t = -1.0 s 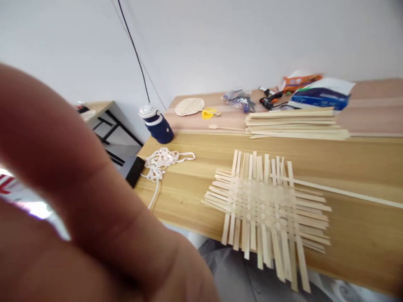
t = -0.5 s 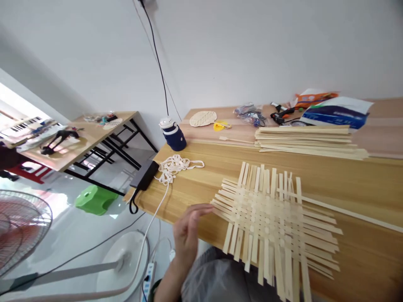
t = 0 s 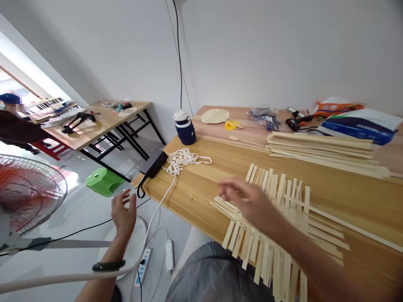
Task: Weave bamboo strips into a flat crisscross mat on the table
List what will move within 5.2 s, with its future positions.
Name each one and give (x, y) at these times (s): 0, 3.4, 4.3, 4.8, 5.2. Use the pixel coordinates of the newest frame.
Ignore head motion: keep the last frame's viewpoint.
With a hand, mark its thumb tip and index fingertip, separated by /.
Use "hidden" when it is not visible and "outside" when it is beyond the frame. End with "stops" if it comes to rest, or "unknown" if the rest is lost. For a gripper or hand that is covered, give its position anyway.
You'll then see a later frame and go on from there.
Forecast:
white power cable: (153, 218) (153, 218) (153, 218) (153, 218) (187, 199)

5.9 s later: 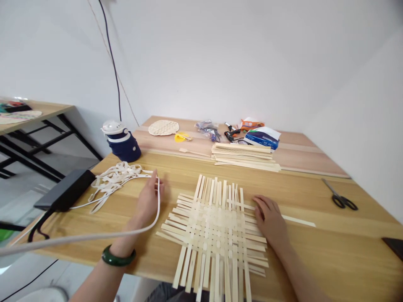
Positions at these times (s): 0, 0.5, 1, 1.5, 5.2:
white power cable: (158, 210) (155, 225) (155, 202) (169, 180) (167, 210)
left hand: (163, 185)/(159, 172) (165, 224)/(157, 237) (158, 204)/(157, 193) (175, 181)/(170, 174) (128, 165)/(106, 157)

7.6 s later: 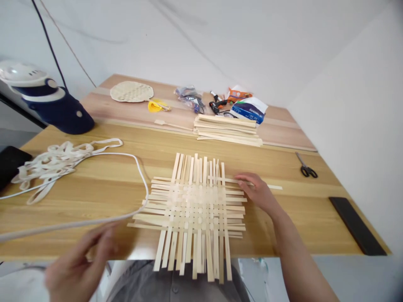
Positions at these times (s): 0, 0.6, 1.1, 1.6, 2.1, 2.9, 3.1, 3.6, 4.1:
long flat bamboo strip: (244, 182) (244, 186) (253, 186) (252, 193) stops
left hand: (123, 241)/(132, 221) (205, 181)/(209, 172) (206, 181)/(204, 178) (206, 182)/(207, 182) (206, 181)/(207, 182) (205, 181)/(207, 180) (204, 181)/(207, 168) (210, 180)/(212, 177) (205, 178)/(212, 178)
right hand: (239, 182)/(234, 179) (229, 182)/(227, 183) (228, 181)/(225, 177) (222, 179)/(216, 178) (218, 166)/(212, 163) (213, 165)/(215, 166) (213, 165)/(216, 167) (211, 165)/(212, 165) (248, 190)/(247, 195)

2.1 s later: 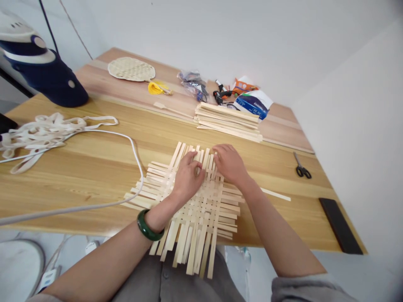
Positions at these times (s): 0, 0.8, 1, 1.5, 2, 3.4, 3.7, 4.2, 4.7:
long flat bamboo strip: (247, 185) (247, 185) (247, 185) (247, 185) (248, 184) (256, 189) (251, 183) (245, 177) (241, 178)
left hand: (202, 169)/(202, 170) (201, 169)/(202, 168) (200, 169)/(204, 156) (206, 169)/(208, 166) (201, 166)/(208, 167) (201, 169)/(209, 168) (201, 170)/(209, 167) (197, 172)/(210, 163) (197, 172)/(209, 157)
right hand: (216, 156)/(210, 153) (210, 153)/(212, 155) (211, 153)/(213, 155) (209, 153)/(209, 154) (243, 182)/(241, 187) (247, 185)/(250, 193) (243, 181)/(243, 187) (234, 175)/(235, 179) (233, 172)/(231, 176)

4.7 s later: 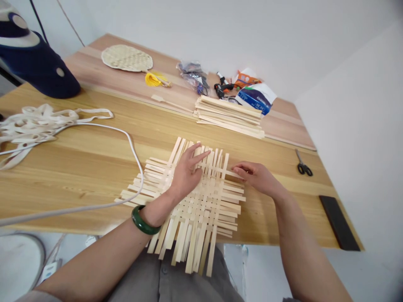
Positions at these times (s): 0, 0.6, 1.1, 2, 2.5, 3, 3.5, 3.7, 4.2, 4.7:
long flat bamboo strip: (242, 176) (240, 177) (240, 177) (240, 177) (242, 179) (245, 183) (246, 187) (246, 188) (246, 186) (243, 175)
left hand: (197, 169)/(210, 153) (190, 165)/(200, 152) (192, 164)/(200, 150) (196, 164)/(200, 158) (195, 166)/(200, 159) (196, 166)/(201, 160) (198, 166)/(203, 162) (198, 166)/(202, 162) (196, 168)/(203, 161) (195, 168)/(205, 158)
right hand: (234, 169)/(232, 174) (205, 149)/(202, 149) (204, 143)/(206, 145) (218, 142)/(217, 144) (241, 180)/(241, 187) (243, 183)/(249, 193) (244, 187)/(249, 195) (244, 187)/(249, 195) (243, 185)/(247, 193) (238, 175)/(242, 183)

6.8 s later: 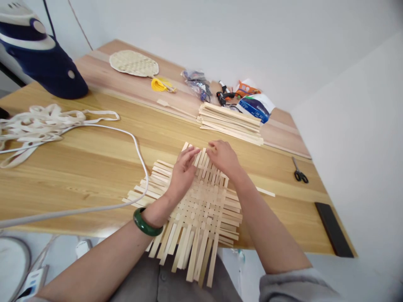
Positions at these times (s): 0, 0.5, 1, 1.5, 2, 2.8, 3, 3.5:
left hand: (195, 170)/(201, 152) (194, 168)/(200, 150) (196, 168)/(202, 157) (198, 165)/(201, 162) (199, 167)/(202, 164) (197, 170)/(205, 160) (197, 165)/(204, 156) (189, 156)/(193, 152)
right hand: (208, 150)/(206, 147) (205, 145)/(205, 146) (206, 145)/(209, 146) (240, 161)/(238, 162) (241, 183)/(242, 189) (239, 179)/(237, 183) (237, 178)/(234, 182) (235, 177)/(233, 182)

